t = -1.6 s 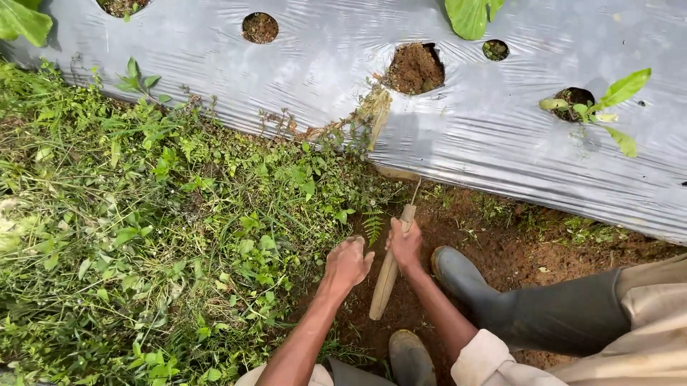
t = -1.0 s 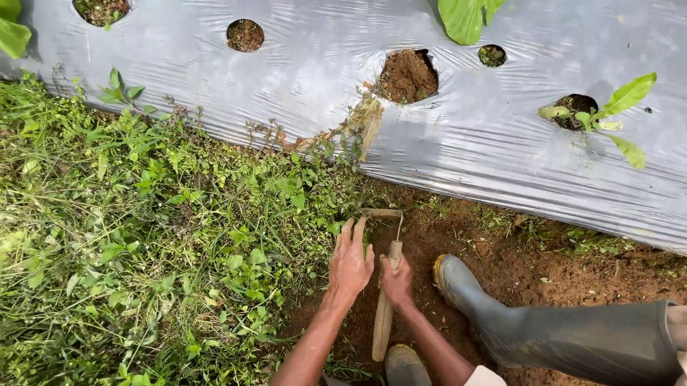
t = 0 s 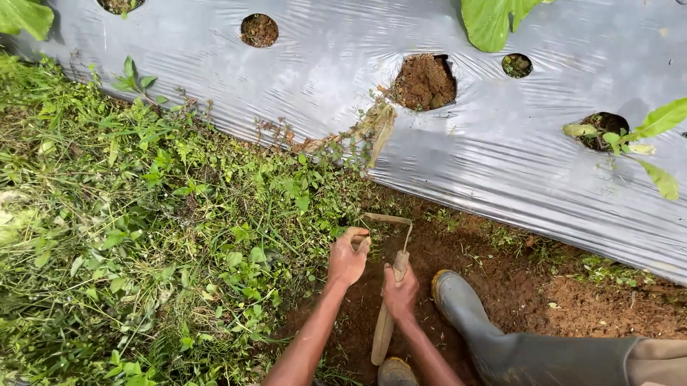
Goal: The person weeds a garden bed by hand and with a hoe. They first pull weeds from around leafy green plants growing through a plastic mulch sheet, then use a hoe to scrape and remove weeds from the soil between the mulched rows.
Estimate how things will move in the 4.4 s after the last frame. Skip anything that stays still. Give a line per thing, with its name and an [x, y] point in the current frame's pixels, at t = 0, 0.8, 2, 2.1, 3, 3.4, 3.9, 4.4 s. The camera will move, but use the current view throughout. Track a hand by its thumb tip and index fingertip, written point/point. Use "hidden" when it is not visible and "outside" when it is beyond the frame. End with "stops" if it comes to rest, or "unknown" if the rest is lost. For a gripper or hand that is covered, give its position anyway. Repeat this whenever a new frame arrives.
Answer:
hand hoe with wooden handle: [399, 266] [391, 228] [415, 222] [417, 216] [430, 228] [394, 236] [390, 248] [387, 239]
withered pale yellow leaf: [376, 129] [376, 129] [376, 129] [376, 129] [370, 188] [370, 193] [359, 214] [362, 210]
left hand: [367, 242]/[367, 233] [356, 223]/[352, 215] [372, 168]/[360, 152] [382, 153]/[359, 124] [368, 214]/[359, 213] [347, 213]/[353, 200] [348, 240]/[343, 216] [353, 216]/[352, 216]
right hand: [389, 265]/[390, 268] [380, 230]/[384, 228] [399, 219]/[402, 218] [402, 213]/[403, 214] [414, 224]/[416, 227] [386, 235]/[388, 234] [377, 243]/[377, 248] [376, 242]/[378, 245]

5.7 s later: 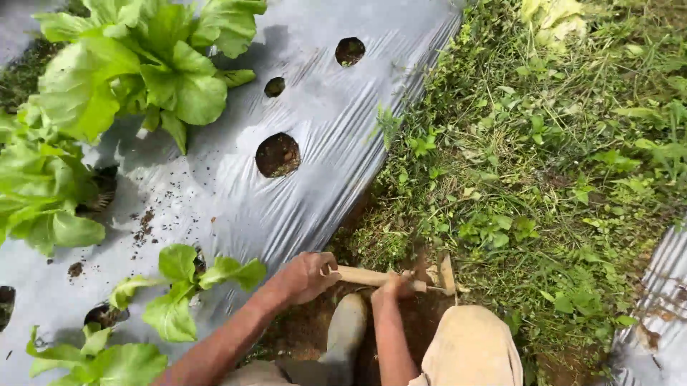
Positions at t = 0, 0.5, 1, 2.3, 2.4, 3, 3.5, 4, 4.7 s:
hand hoe with wooden handle: [403, 283] [402, 312] [411, 316] [444, 323] [444, 327] [452, 333] [457, 331] [462, 342] [466, 346]
withered pale yellow leaf: [434, 274] [434, 274] [434, 274] [434, 274] [434, 274] [434, 274] [440, 276] stops
left hand: [339, 276]/[338, 271] [329, 334]/[337, 313] [359, 361]/[360, 344] [323, 339]/[319, 344] [331, 327]/[330, 332] [434, 244]/[422, 254] [464, 307]/[472, 289] [424, 272]/[439, 272] [436, 301]/[447, 304]
right hand: [381, 304]/[389, 292] [417, 298]/[416, 298] [421, 306]/[425, 310] [450, 314]/[454, 322] [449, 316]/[452, 323] [459, 317]/[455, 318] [469, 327]/[461, 323] [466, 330]/[460, 338] [469, 334]/[471, 336]

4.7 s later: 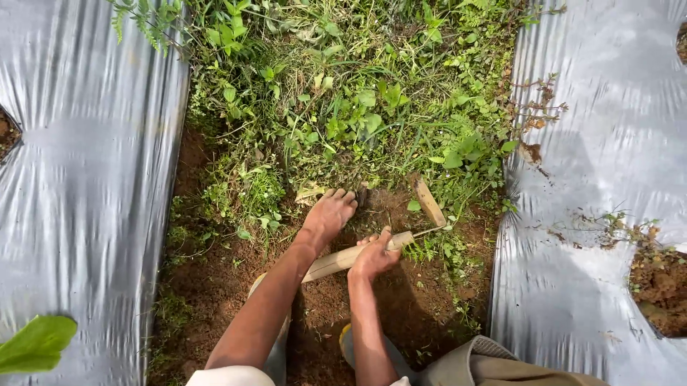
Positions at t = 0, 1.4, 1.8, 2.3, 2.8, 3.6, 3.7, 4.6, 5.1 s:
hand hoe with wooden handle: [388, 246] [388, 241] [378, 238] [387, 230] [377, 235] [386, 236] [369, 241] [384, 240] [390, 238]
dark brown dead leaf: [361, 196] [337, 180] [329, 178] [329, 178] [329, 178] [322, 175] [321, 175] [331, 166] [331, 166]
left hand: [340, 217]/[353, 213] [318, 199]/[332, 191] [384, 199]/[384, 175] [367, 195]/[373, 191] [353, 191]/[358, 190] [339, 189]/[344, 180] [355, 196]/[361, 185] [347, 211]/[361, 201] [381, 217]/[380, 212]
right hand: [386, 232]/[389, 233] [387, 234]/[380, 241] [380, 233]/[378, 239] [376, 222]/[367, 227] [367, 226]/[371, 235] [377, 231]/[384, 231] [363, 238]/[372, 240] [379, 227]/[382, 239] [385, 227]/[380, 235]

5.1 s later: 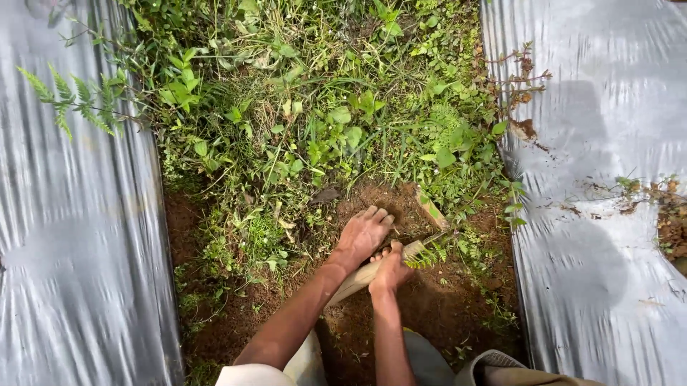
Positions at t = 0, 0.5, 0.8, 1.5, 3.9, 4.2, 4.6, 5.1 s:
hand hoe with wooden handle: [403, 253] [397, 260] [381, 274] [394, 293] [455, 311] [469, 316] [466, 310] [469, 307]
left hand: [389, 234]/[386, 227] [380, 212]/[370, 221] [390, 212]/[381, 217] [369, 227]/[361, 231] [461, 242]/[461, 239] [460, 237]/[453, 238] [461, 230]/[445, 237] [446, 216]/[427, 214]
right hand: [395, 243]/[391, 252] [391, 248]/[390, 254] [373, 263]/[373, 268] [391, 277]/[390, 282] [454, 295]/[452, 297] [463, 298]/[462, 300] [457, 292]/[456, 295] [459, 287]/[457, 288]

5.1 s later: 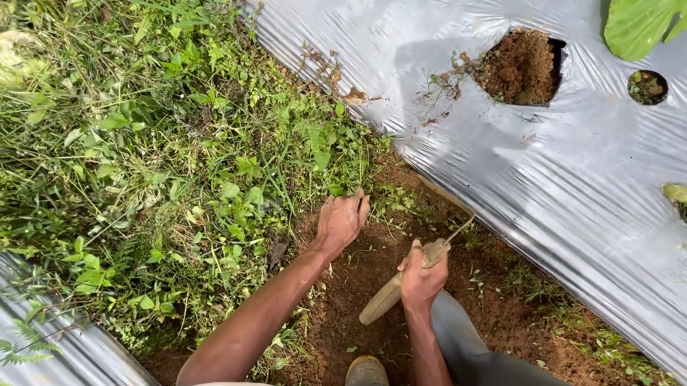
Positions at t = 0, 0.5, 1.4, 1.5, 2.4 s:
hand hoe with wooden handle: [430, 254] [410, 234] [406, 231] [390, 234] [389, 237]
left hand: [367, 200]/[358, 209] [363, 201]/[357, 200] [363, 178]/[359, 159] [363, 187]/[356, 172] [315, 183]/[337, 176]
right hand: [412, 246]/[411, 248] [393, 224]/[406, 226] [384, 233]/[387, 234] [377, 239]/[378, 242] [373, 243]/[377, 241]

